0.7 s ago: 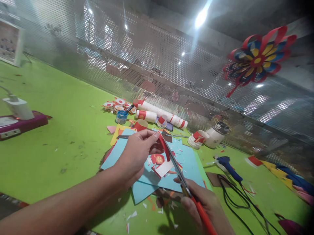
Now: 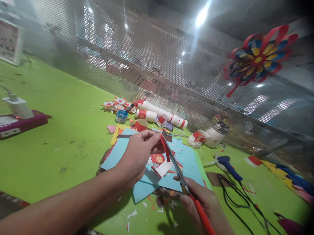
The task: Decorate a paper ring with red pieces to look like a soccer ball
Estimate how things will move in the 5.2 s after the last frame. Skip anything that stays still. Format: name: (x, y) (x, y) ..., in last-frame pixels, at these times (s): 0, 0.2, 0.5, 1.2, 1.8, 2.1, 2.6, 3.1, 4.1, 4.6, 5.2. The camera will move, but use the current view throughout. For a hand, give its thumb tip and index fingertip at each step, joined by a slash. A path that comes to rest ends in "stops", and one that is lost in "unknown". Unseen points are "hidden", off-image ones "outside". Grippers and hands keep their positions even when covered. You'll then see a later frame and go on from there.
scissors with red and yellow handles: (186, 187) (186, 188) (185, 188) (185, 187) (185, 186) (185, 187) (185, 186) (186, 186) (189, 175) (197, 174) (193, 174)
red paper strip: (165, 146) (166, 146) (166, 147) (167, 148) (168, 148) (168, 149) (168, 149) (170, 151) (169, 152) (171, 154) (169, 157)
left hand: (164, 133)/(163, 139) (163, 133)/(162, 140) (164, 134)/(162, 140) (165, 134)/(166, 140) (165, 134)/(166, 141) (166, 136)/(166, 143) (166, 136)/(165, 143) (168, 137)/(166, 145) (174, 146)/(168, 144) (176, 153)/(168, 143) (173, 153)/(171, 155)
right hand: (180, 196)/(171, 184) (178, 196)/(171, 186) (178, 194)/(170, 185) (181, 195)/(170, 183) (180, 195)/(170, 182) (181, 194)/(170, 186) (180, 196)/(170, 186) (182, 194)/(170, 185) (183, 179)/(179, 178) (187, 181)/(182, 167) (199, 182)/(179, 175)

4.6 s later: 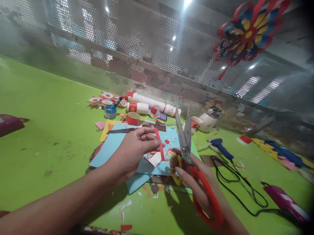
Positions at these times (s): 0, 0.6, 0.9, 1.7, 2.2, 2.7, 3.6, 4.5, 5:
scissors with red and yellow handles: (187, 159) (182, 160) (179, 163) (191, 167) (181, 187) (168, 183) (182, 221) stops
red paper strip: (160, 144) (159, 147) (157, 145) (158, 132) (146, 139) (135, 144) (136, 172) (137, 176) (136, 175)
left hand: (164, 142)/(157, 133) (162, 142)/(161, 144) (159, 140)/(158, 142) (162, 137)/(158, 137) (150, 143)/(144, 147) (136, 147)/(134, 153) (140, 175)/(137, 183) (140, 180)/(136, 186) (139, 179)/(135, 186)
right hand: (177, 167)/(172, 154) (188, 167)/(170, 163) (179, 167)/(172, 171) (185, 175)/(179, 171) (170, 200)/(163, 183) (159, 198)/(158, 187) outside/(163, 206) outside/(165, 211) outside/(166, 211)

